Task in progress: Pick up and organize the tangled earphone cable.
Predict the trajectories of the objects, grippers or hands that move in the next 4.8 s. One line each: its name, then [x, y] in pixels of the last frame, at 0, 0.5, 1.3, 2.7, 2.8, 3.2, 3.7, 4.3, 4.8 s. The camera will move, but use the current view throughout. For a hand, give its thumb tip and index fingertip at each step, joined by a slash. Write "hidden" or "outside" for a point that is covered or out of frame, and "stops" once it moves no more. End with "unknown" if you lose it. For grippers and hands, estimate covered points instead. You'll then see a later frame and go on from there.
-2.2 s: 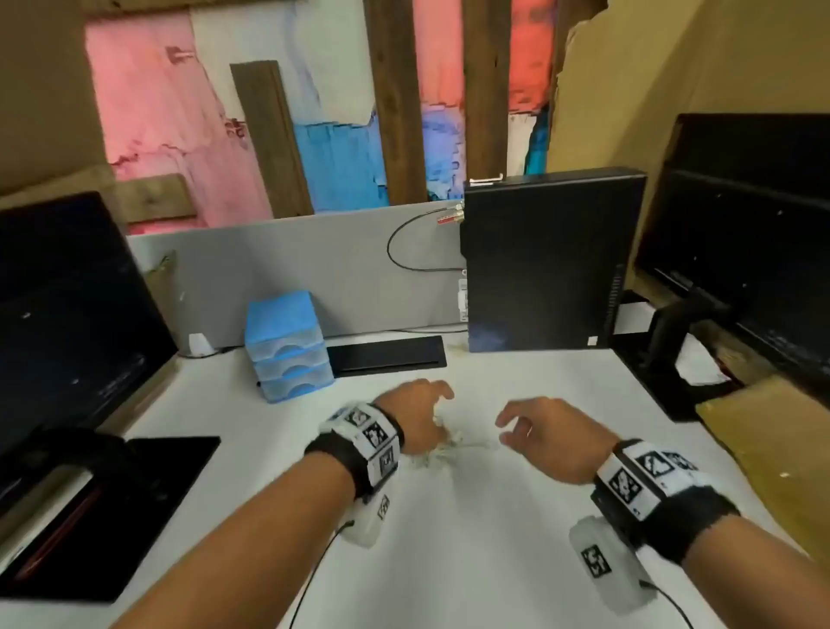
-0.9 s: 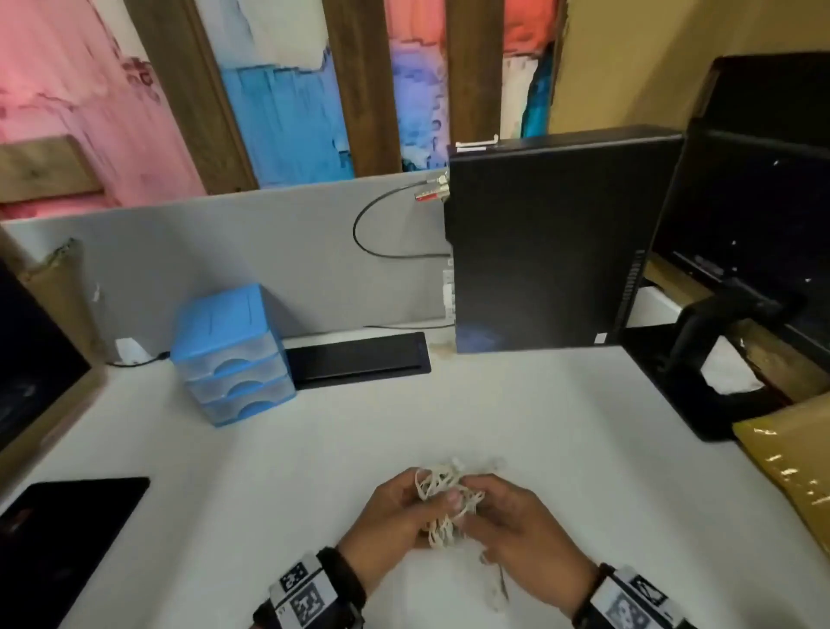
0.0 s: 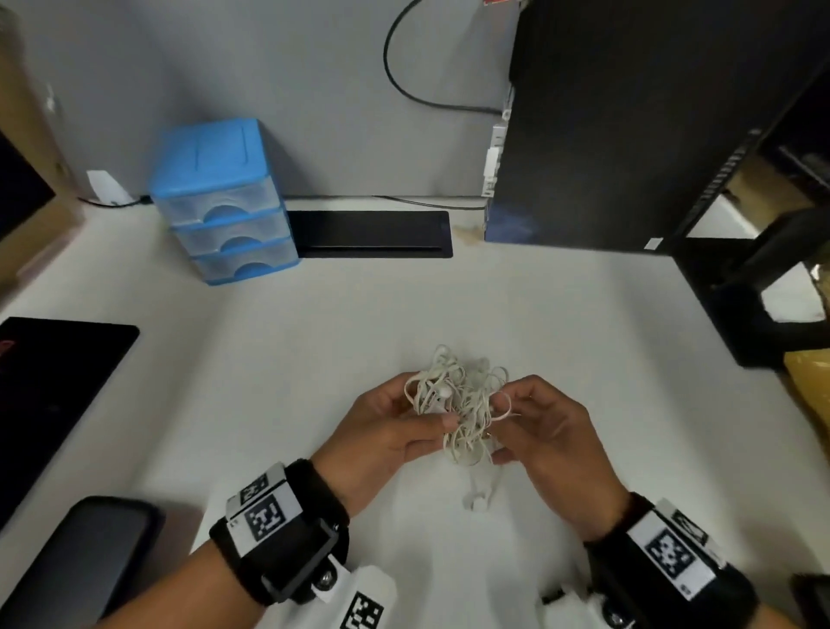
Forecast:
tangled white earphone cable: [459, 405] [458, 401] [435, 363] [501, 401] [498, 402] [492, 395] [454, 383] [460, 403] [459, 405]
left hand: [452, 428]/[451, 392] [425, 377]/[446, 369] [429, 372]/[438, 353] [465, 426]/[466, 380] [458, 423]/[463, 378] [460, 406]/[459, 371] [445, 387]/[456, 381] [452, 410]/[465, 381] [437, 389]/[455, 375]
right hand: [486, 418]/[497, 412] [491, 417]/[499, 412] [461, 447]/[465, 423] [510, 417]/[473, 412] [504, 417]/[468, 412] [507, 410]/[472, 408] [478, 425]/[480, 429] [499, 401]/[495, 388] [493, 402]/[488, 400]

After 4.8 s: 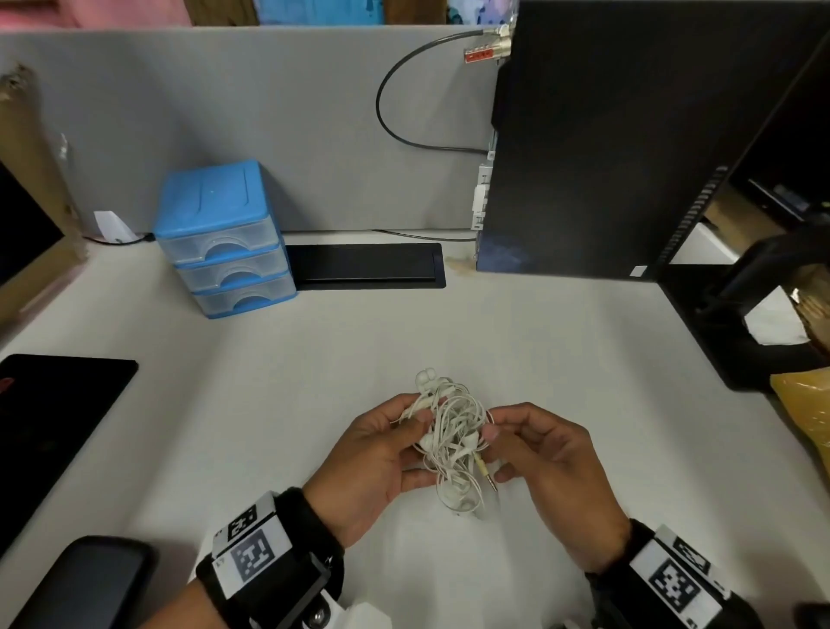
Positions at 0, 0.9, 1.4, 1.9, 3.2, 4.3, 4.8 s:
tangled white earphone cable: [453, 434] [409, 427] [450, 431] [467, 437] [462, 422] [433, 402] [419, 403]
left hand: [431, 419]/[448, 404] [408, 371]/[444, 389] [432, 411]/[451, 399] [470, 450]/[470, 397] [466, 436]/[466, 393] [420, 395]/[418, 368] [413, 400]/[423, 378]
right hand: [486, 430]/[481, 429] [476, 450]/[465, 434] [489, 434]/[481, 434] [478, 449]/[480, 420] [485, 411]/[482, 393] [521, 399]/[507, 377] [490, 424]/[496, 436]

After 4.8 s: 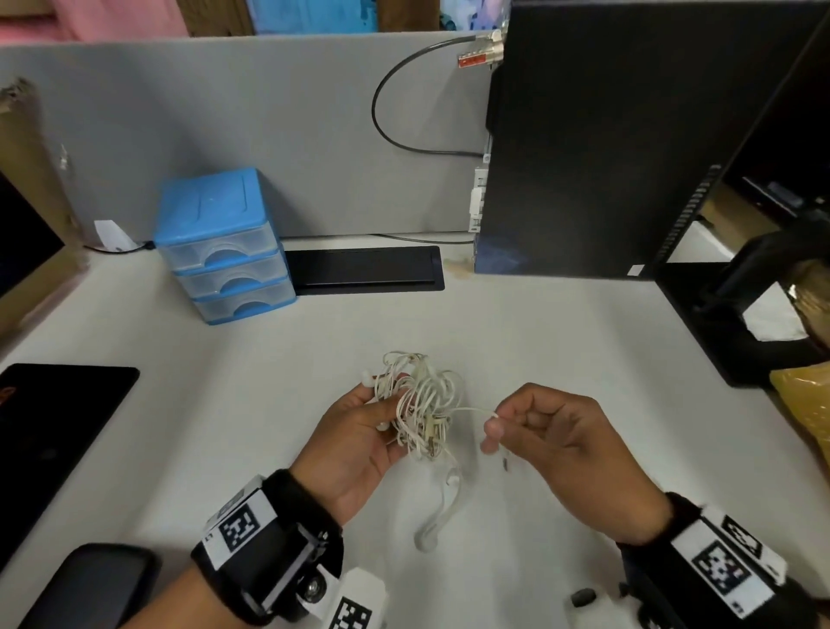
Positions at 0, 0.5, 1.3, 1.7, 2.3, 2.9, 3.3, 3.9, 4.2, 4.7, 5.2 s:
tangled white earphone cable: [419, 405] [425, 400] [430, 420] [448, 424] [448, 455] [449, 440] [426, 425] [446, 483] [426, 468] [428, 472] [422, 443]
left hand: [413, 402]/[423, 380] [428, 414]/[426, 376] [426, 408]/[428, 382] [459, 430]/[456, 394] [442, 456]/[473, 437] [466, 450]/[467, 442] [417, 430]/[448, 426] [437, 485]/[470, 496] [427, 461]/[446, 456] [431, 465]/[449, 448] [445, 450]/[425, 429]
right hand: [490, 424]/[497, 436] [496, 419]/[495, 435] [470, 446]/[470, 462] [475, 446]/[479, 472] [474, 444]/[473, 463] [478, 442]/[467, 448] [481, 446]/[481, 441] [483, 447]/[475, 448] [508, 407]/[515, 418] [507, 413]/[495, 429] [487, 434]/[482, 445]

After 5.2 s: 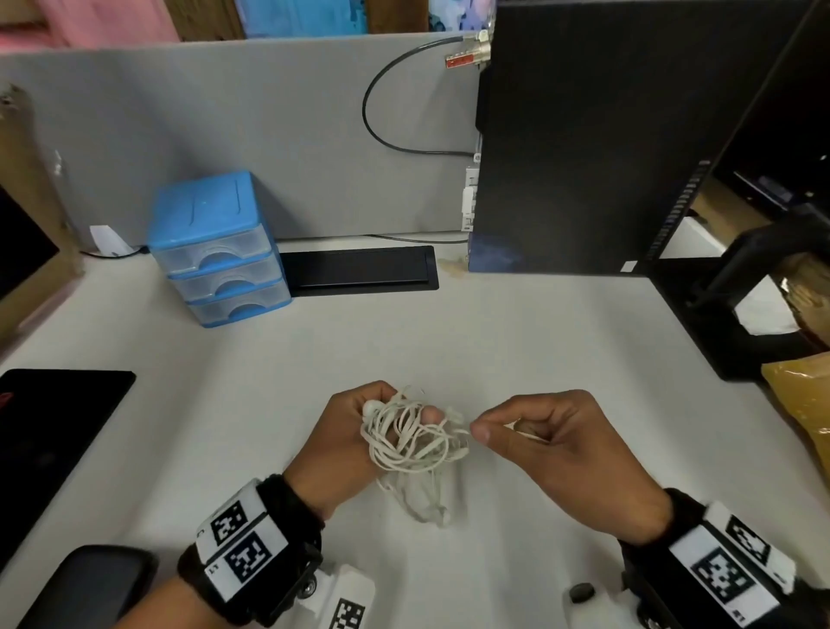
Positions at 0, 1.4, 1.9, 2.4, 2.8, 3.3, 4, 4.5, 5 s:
tangled white earphone cable: [414, 441] [453, 445] [437, 446] [447, 463] [447, 461] [445, 453] [450, 450] [442, 456] [442, 450]
left hand: [437, 447]/[418, 427] [454, 476]/[454, 386] [431, 413]/[454, 420] [466, 477]/[460, 431] [456, 450]/[469, 430] [459, 438]/[470, 427] [453, 439]/[464, 430] [459, 445]/[460, 429] [451, 444]/[454, 412]
right hand: [477, 430]/[472, 441] [485, 416]/[487, 422] [481, 425]/[479, 435] [480, 428]/[479, 442] [469, 432]/[468, 453] [474, 444]/[459, 448] [484, 463]/[462, 455] [480, 465]/[459, 463] [467, 454]/[461, 409]

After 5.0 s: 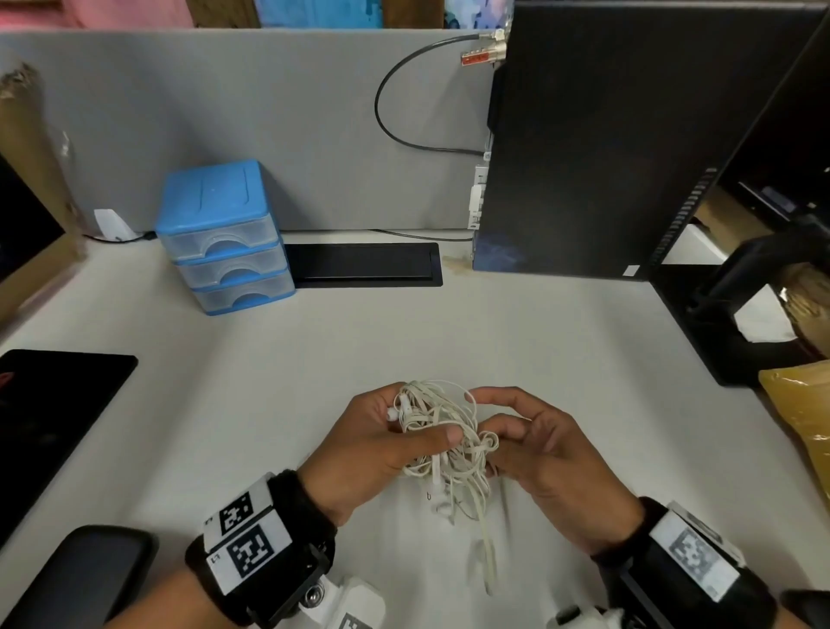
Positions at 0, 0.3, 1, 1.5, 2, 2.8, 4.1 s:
tangled white earphone cable: [445, 442] [447, 444] [425, 417] [431, 422] [475, 446] [441, 439] [437, 422]
left hand: [455, 436]/[458, 406] [461, 441]/[451, 416] [435, 401]/[427, 388] [443, 407]/[436, 394] [452, 435]/[435, 383] [407, 384]/[424, 386] [416, 404]/[420, 405]
right hand: [470, 447]/[465, 403] [472, 439]/[471, 437] [480, 430]/[479, 441] [470, 432]/[475, 441] [492, 431]/[498, 438] [513, 386]/[514, 401] [507, 409]/[523, 381]

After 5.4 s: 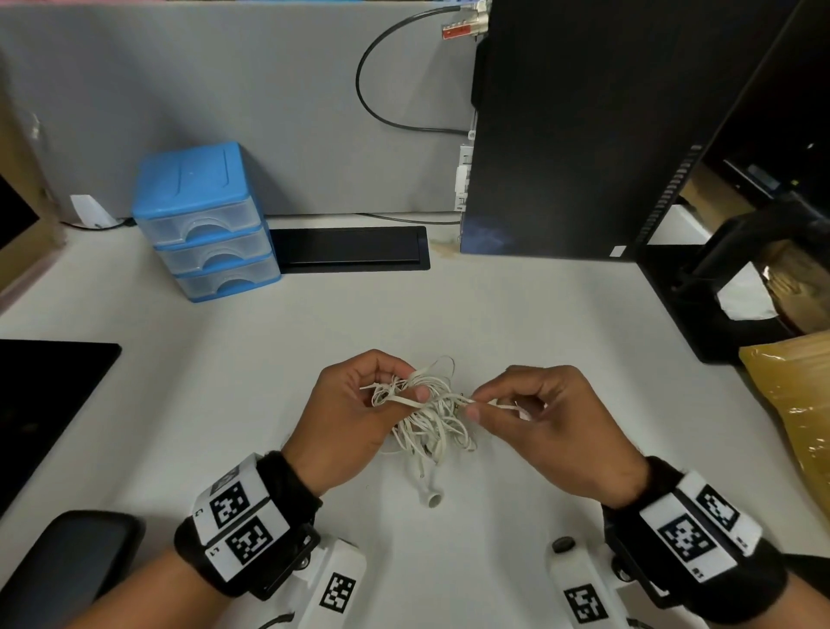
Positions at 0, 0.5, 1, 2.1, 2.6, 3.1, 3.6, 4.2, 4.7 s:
tangled white earphone cable: [428, 415] [442, 421] [446, 427] [455, 406] [443, 416] [442, 432] [432, 441] [385, 392] [390, 368]
left hand: [425, 394]/[416, 384] [433, 405]/[433, 390] [440, 408]/[438, 391] [445, 425]/[451, 426] [419, 414]/[428, 426] [402, 420]/[423, 437] [384, 412]/[400, 420] [371, 372]/[354, 361] [369, 362]/[399, 333]
right hand: [466, 410]/[471, 415] [471, 417]/[473, 414] [463, 411]/[456, 412] [456, 420]/[476, 349] [476, 411]/[467, 401] [504, 371]/[515, 379] [580, 293]/[568, 370] [498, 407]/[494, 364] [482, 385]/[473, 398]

